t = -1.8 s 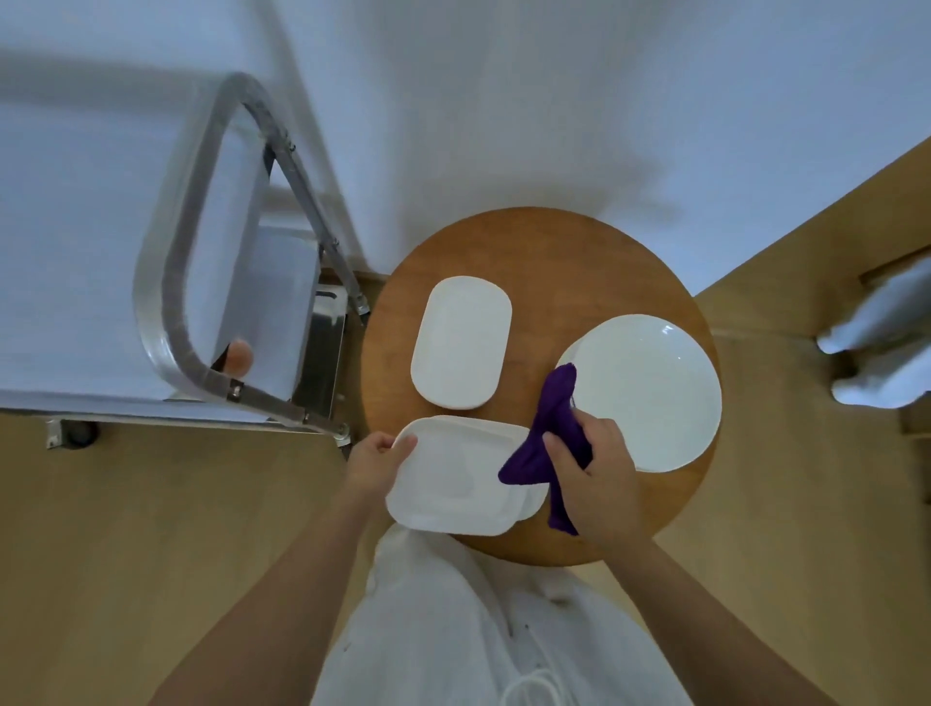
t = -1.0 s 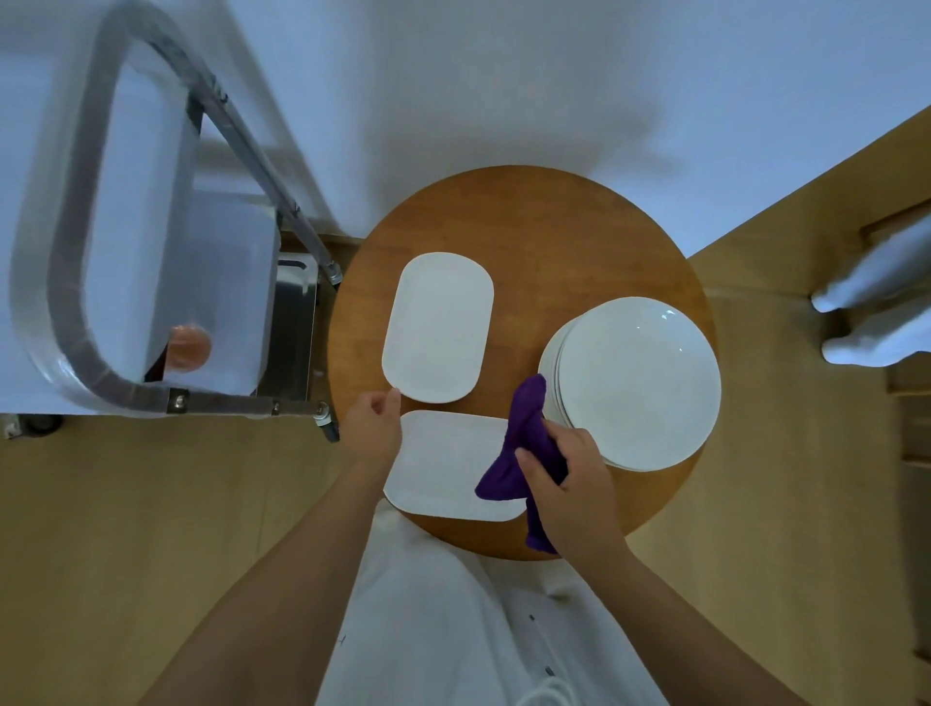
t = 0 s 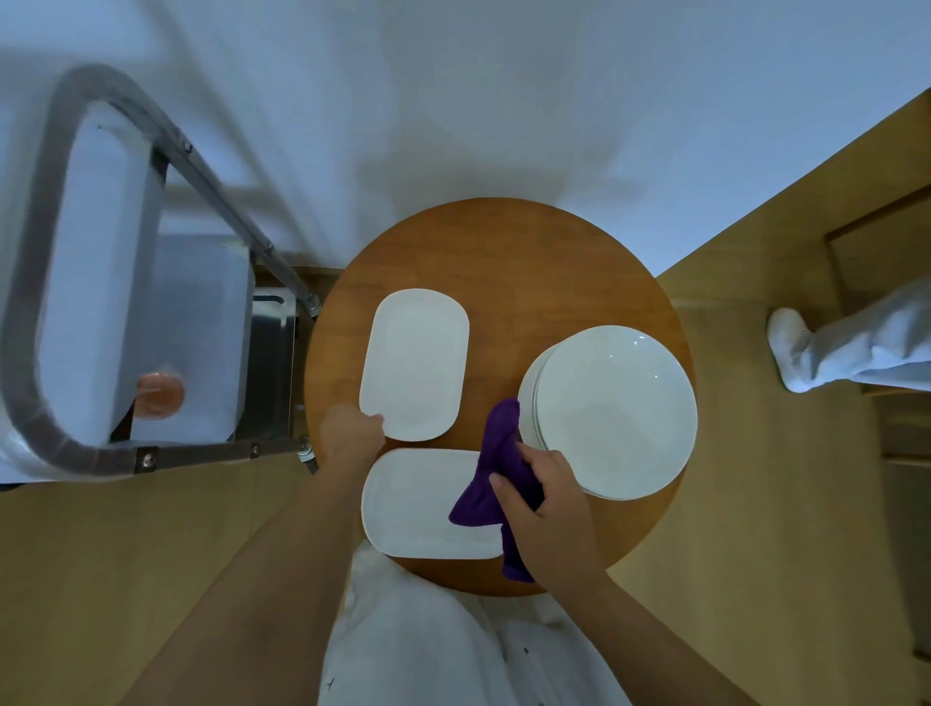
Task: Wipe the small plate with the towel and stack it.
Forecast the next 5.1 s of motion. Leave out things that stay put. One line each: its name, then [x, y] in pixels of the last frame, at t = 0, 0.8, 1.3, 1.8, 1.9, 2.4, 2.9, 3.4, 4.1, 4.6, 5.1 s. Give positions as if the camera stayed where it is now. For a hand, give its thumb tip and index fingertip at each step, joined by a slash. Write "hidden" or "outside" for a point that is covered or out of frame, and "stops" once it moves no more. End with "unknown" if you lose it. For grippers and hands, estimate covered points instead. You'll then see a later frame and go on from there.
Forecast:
purple towel: [498, 482] [499, 453] [416, 435] [412, 490] [423, 480] [483, 364] [480, 358] [459, 461] [435, 332] [448, 437] [456, 402]
small white oblong plate: [415, 364] [409, 365] [422, 388] [428, 410] [430, 418] [392, 435] [381, 353] [357, 344] [421, 433] [344, 274] [365, 241]
left hand: [377, 411]/[364, 418] [361, 395]/[357, 395] [325, 399]/[375, 385] [282, 422]/[333, 408] [250, 421]/[330, 399] [180, 443]/[285, 422] [151, 400]/[260, 383] [47, 406]/[289, 347] [185, 290]/[361, 300] outside/[271, 208] outside/[265, 116]
right hand: [494, 471]/[504, 440] [493, 443]/[503, 413] [402, 442]/[413, 399] [299, 473]/[298, 385] [296, 451]/[302, 367] [382, 317]/[400, 220] [464, 302]/[570, 238] [408, 428]/[441, 335] [369, 242]/[401, 244] [277, 421]/[281, 388] [402, 436]/[368, 380]

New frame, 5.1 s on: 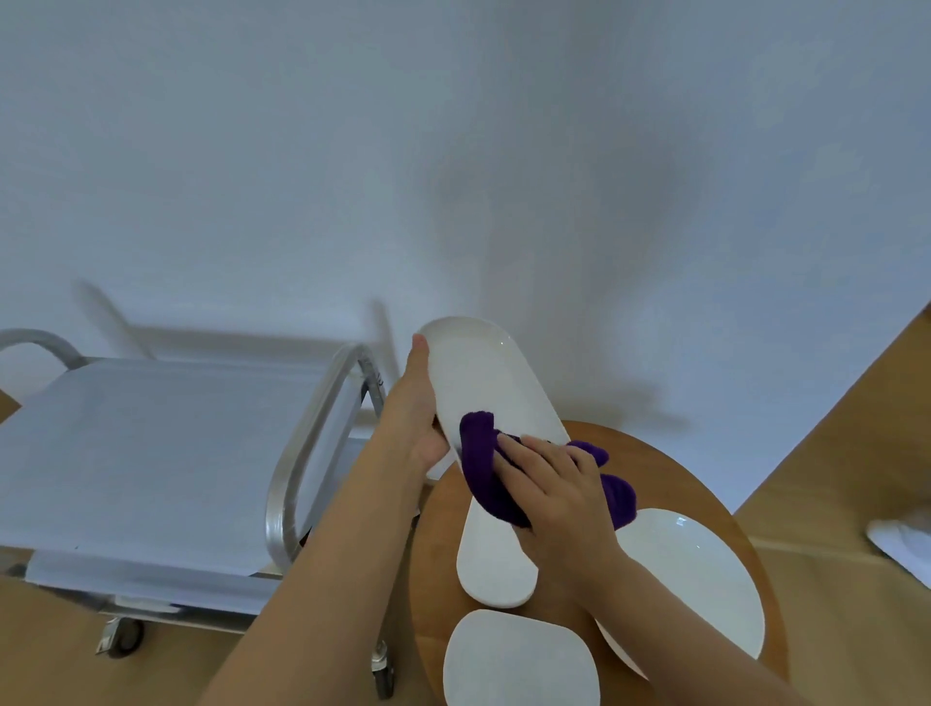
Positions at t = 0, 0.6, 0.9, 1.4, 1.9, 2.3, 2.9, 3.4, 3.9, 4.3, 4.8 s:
purple towel: [531, 473] [566, 529] [600, 421] [516, 409] [542, 457] [584, 448] [528, 421] [530, 432] [595, 422] [554, 478] [579, 453]
small white oblong plate: [492, 406] [484, 420] [466, 448] [483, 465] [476, 407] [486, 441] [485, 406] [480, 407] [515, 443] [507, 406] [502, 458]
left hand: [419, 330]/[465, 358] [428, 398]/[432, 382] [448, 425]/[446, 388] [480, 456]/[496, 415] [462, 390]/[456, 356] [422, 363]/[466, 383] [434, 366]/[477, 376] [528, 444]/[520, 379] [570, 555]/[561, 446] [442, 426]/[390, 393] [452, 432]/[463, 422]
right hand: [502, 499]/[493, 450] [564, 420]/[545, 409] [599, 385]/[598, 402] [491, 333]/[476, 346] [528, 393]/[524, 406] [542, 373]/[557, 412] [499, 383]/[503, 362] [499, 360]/[472, 378] [556, 389]/[538, 385] [560, 390]/[539, 395] [520, 430]/[541, 405]

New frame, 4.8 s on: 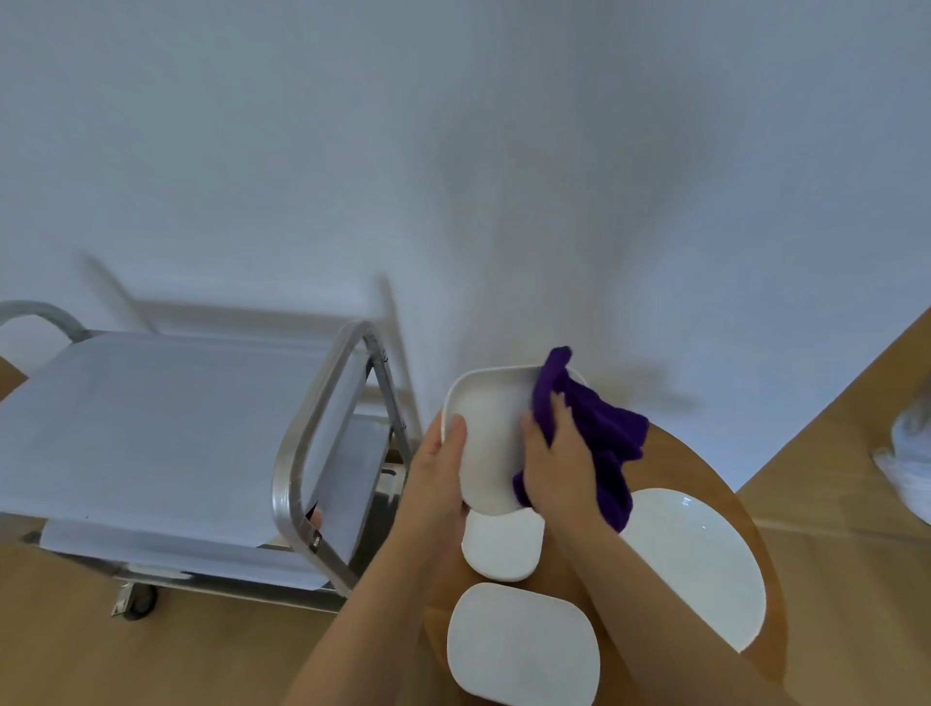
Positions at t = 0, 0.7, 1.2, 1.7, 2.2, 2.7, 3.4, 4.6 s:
purple towel: [588, 434] [551, 622] [585, 613] [574, 586] [582, 572] [581, 577] [523, 491] [571, 392]
small white oblong plate: [509, 438] [501, 622] [513, 650] [522, 648] stops
small white oblong plate: [503, 536] [503, 536] [503, 536] [503, 536] [503, 536] [484, 508] [540, 494] [508, 429]
left hand: [458, 411]/[470, 401] [449, 574]/[457, 577] [454, 601]/[454, 621] [465, 575]/[447, 589] [471, 549]/[458, 562] [443, 512]/[436, 516] [474, 450]/[496, 464] [427, 388]/[450, 394]
right hand: [528, 410]/[550, 384] [563, 594]/[552, 590] [602, 588]/[595, 583] [592, 556]/[584, 550] [602, 544]/[597, 541] [598, 547]/[595, 539] [493, 486]/[512, 446] [541, 390]/[572, 356]

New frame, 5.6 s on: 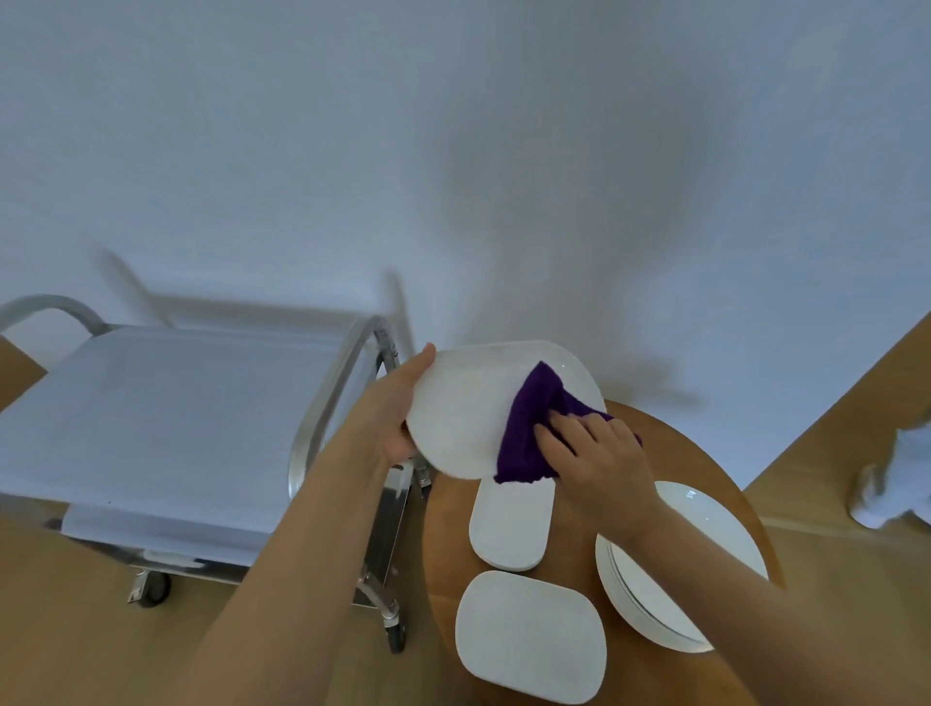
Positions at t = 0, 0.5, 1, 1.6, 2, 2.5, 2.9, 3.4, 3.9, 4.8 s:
purple towel: [543, 425] [544, 416] [512, 421] [521, 452] [544, 437] [598, 474] [594, 456] [521, 384] [547, 432] [512, 484]
small white oblong plate: [502, 410] [523, 373] [506, 384] [504, 429] [477, 447] [494, 417] [507, 428] [519, 443] [486, 390] [494, 435]
left hand: [433, 346]/[457, 366] [436, 347]/[441, 338] [451, 338]/[449, 333] [461, 407]/[479, 403] [441, 424]/[459, 418] [431, 346]/[469, 351] [436, 344]/[493, 354] [465, 338]/[509, 344] [410, 340]/[479, 348] [453, 372]/[477, 392]
right hand: [543, 446]/[545, 425] [541, 459]/[537, 419] [513, 460]/[510, 421] [525, 480]/[506, 448] [548, 464]/[533, 431] [555, 436]/[548, 430] [576, 381]/[577, 424] [481, 361]/[483, 322] [526, 435]/[547, 382] [494, 518]/[502, 478]

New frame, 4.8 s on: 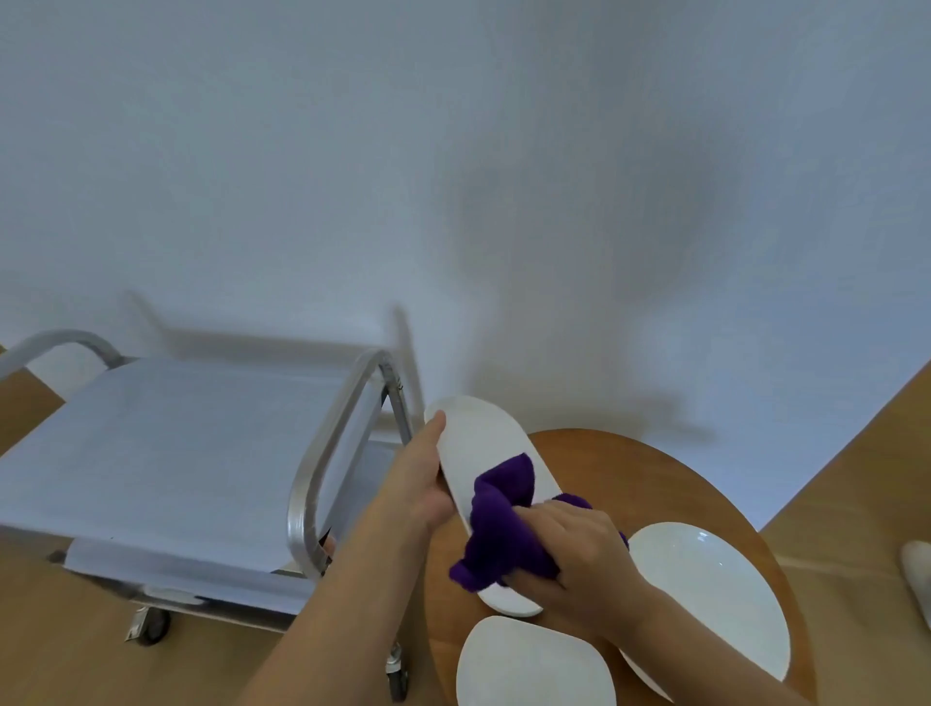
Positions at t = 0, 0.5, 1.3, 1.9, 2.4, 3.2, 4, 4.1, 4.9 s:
purple towel: [506, 527] [533, 460] [563, 579] [614, 663] [641, 594] [595, 589] [586, 578] [592, 583] [591, 597]
small white oblong plate: [492, 473] [519, 501] [466, 489] [524, 588] [532, 667] [531, 682] stops
small white oblong plate: [512, 595] [512, 595] [512, 595] [512, 595] [512, 595] [512, 595] [512, 595] [512, 595] [515, 439]
left hand: [451, 410]/[476, 429] [488, 408]/[509, 414] [389, 437]/[422, 442] [438, 533]/[446, 546] [449, 650]/[455, 675] [472, 616]/[460, 645] [471, 579]/[465, 589] [468, 580]/[464, 586] [473, 553]/[463, 560]
right hand: [488, 563]/[496, 521] [526, 396]/[535, 377] [582, 507]/[583, 502] [569, 559]/[571, 550] [630, 554]/[661, 543] [588, 544]/[602, 544] [598, 547]/[599, 540] [603, 551]/[605, 545] [601, 566]/[604, 559]

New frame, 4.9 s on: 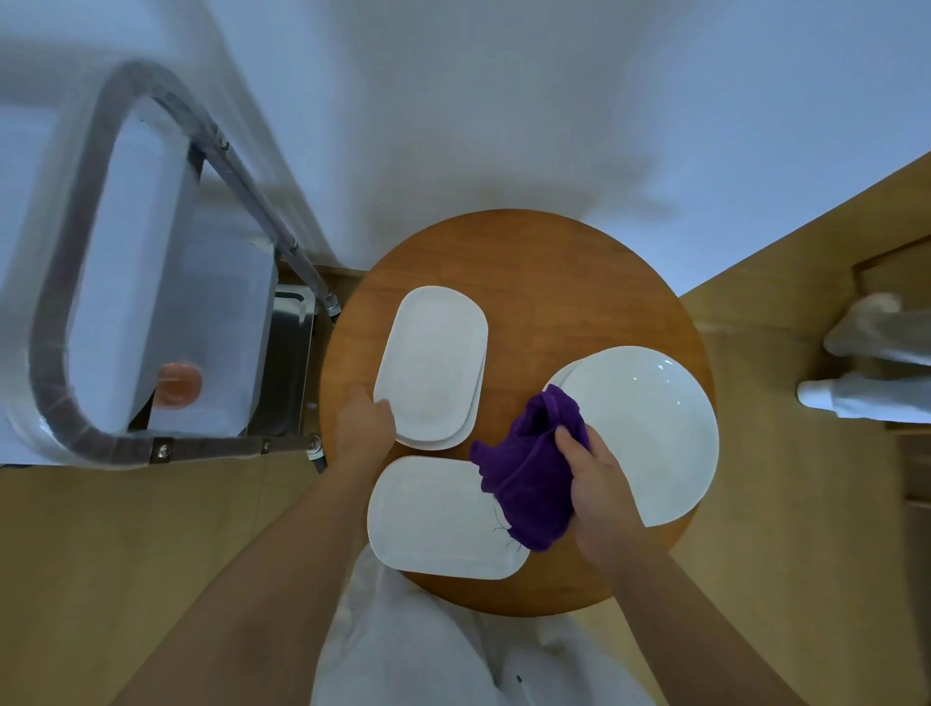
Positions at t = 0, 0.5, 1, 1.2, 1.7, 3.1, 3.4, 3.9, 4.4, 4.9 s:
purple towel: [532, 466] [542, 441] [451, 443] [441, 444] [568, 303] [471, 362] [462, 386] [529, 387] [608, 515] [526, 455]
small white oblong plate: [431, 364] [426, 373] [501, 414] [490, 439] [428, 434] [352, 308] [379, 368] [384, 508] [370, 482] [412, 373]
left hand: [382, 394]/[371, 398] [353, 362]/[361, 365] [346, 375]/[409, 397] [300, 374]/[384, 388] [197, 330]/[318, 348] [300, 326]/[333, 313] [291, 300]/[333, 312] [370, 409]/[381, 422] outside/[284, 242] [283, 307]/[326, 297]
right hand: [547, 427]/[553, 419] [576, 399]/[577, 381] [360, 501]/[366, 403] [320, 570]/[350, 394] [453, 369]/[505, 232] [429, 425]/[432, 444] [480, 447]/[460, 430] [540, 439]/[520, 420] [537, 495]/[509, 416] [532, 388]/[555, 333]

